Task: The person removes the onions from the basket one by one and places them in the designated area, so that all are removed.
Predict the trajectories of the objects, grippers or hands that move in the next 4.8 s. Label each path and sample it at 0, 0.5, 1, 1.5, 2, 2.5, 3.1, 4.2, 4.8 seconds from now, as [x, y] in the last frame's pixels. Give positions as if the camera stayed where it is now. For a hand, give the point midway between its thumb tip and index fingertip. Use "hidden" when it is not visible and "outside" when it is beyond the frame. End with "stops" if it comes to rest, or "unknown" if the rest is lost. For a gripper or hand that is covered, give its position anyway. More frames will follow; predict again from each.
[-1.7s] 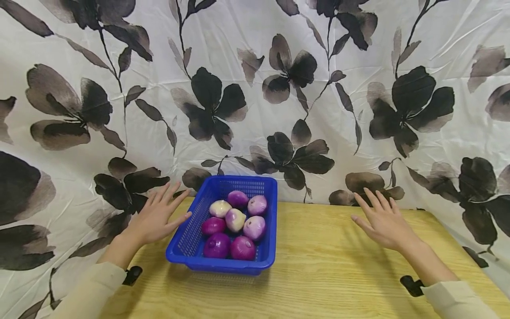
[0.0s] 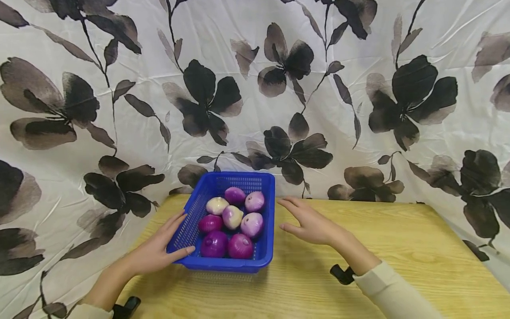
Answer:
magenta onion: [241, 246] [241, 246] [241, 246] [241, 246] [237, 247] [239, 238] [259, 211] [295, 192] [299, 196]
right hand: [270, 211] [252, 221] [237, 232] [229, 245] [229, 251] [227, 238] [247, 212] [284, 191] [289, 196]

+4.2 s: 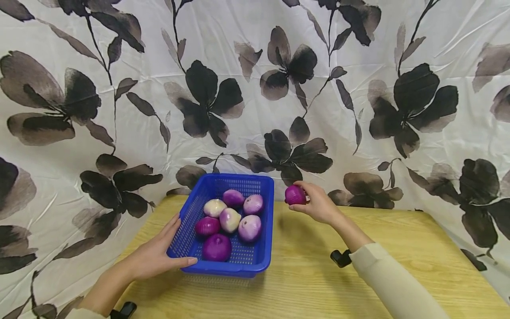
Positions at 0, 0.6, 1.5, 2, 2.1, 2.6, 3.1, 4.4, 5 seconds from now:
magenta onion: [296, 196] [299, 200] [305, 206] stops
right hand: [284, 195] [288, 199] [295, 204] [298, 204] [299, 202] [287, 212] [252, 224] [205, 249] [204, 244]

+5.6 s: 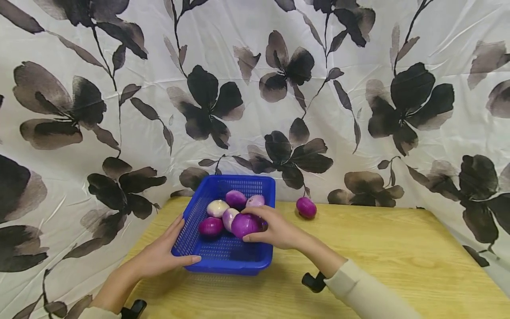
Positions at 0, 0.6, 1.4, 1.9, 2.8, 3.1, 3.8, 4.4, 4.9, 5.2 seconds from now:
large purple onion: [246, 226] [282, 211] [329, 202] [336, 205] [336, 209] stops
right hand: [235, 225] [271, 211] [317, 199] [325, 201] [326, 204] [320, 201] [275, 211] [248, 216] [239, 223] [238, 226]

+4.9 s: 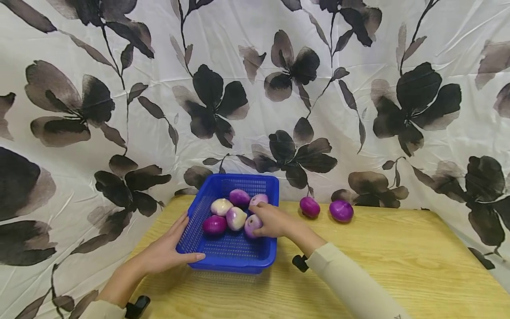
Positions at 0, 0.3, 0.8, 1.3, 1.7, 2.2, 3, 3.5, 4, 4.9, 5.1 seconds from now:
lavender onion: [253, 226] [253, 227] [251, 229] [248, 233] [244, 225] [272, 207] [338, 201] [364, 202] [370, 212] [374, 216] [374, 216]
right hand: [243, 221] [242, 225] [241, 231] [237, 235] [232, 223] [259, 207] [323, 198] [350, 199] [358, 208] [355, 207] [347, 206]

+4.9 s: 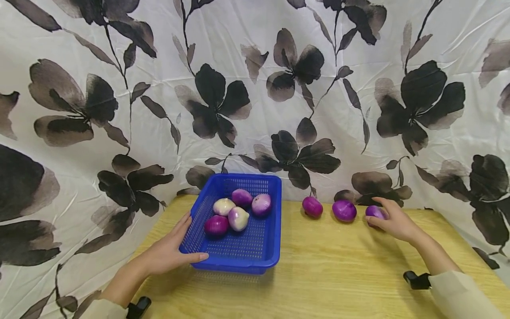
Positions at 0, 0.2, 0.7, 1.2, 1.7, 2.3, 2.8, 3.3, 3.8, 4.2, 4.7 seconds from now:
white and purple onion: [238, 219] [238, 219] [238, 219] [238, 219] [238, 219] [239, 219] [238, 220] [240, 222] [249, 206] [267, 206] [296, 208]
right hand: [359, 207] [351, 206] [304, 211] [254, 218] [233, 220] [228, 221] [228, 220] [228, 219] [237, 205] [258, 202] [285, 204]

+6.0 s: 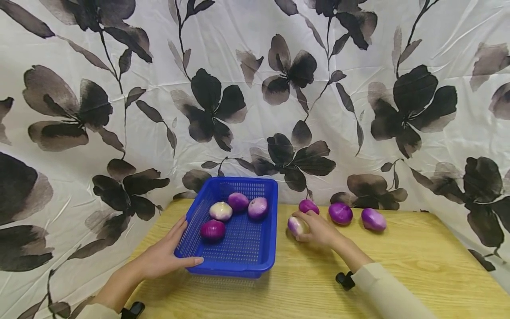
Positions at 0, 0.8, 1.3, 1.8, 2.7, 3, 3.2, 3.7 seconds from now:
dark red onion: [213, 230] [213, 230] [213, 230] [213, 230] [213, 230] [213, 230] [210, 233] [208, 241]
right hand: [287, 225] [290, 225] [274, 219] [242, 217] [214, 212] [207, 225] stops

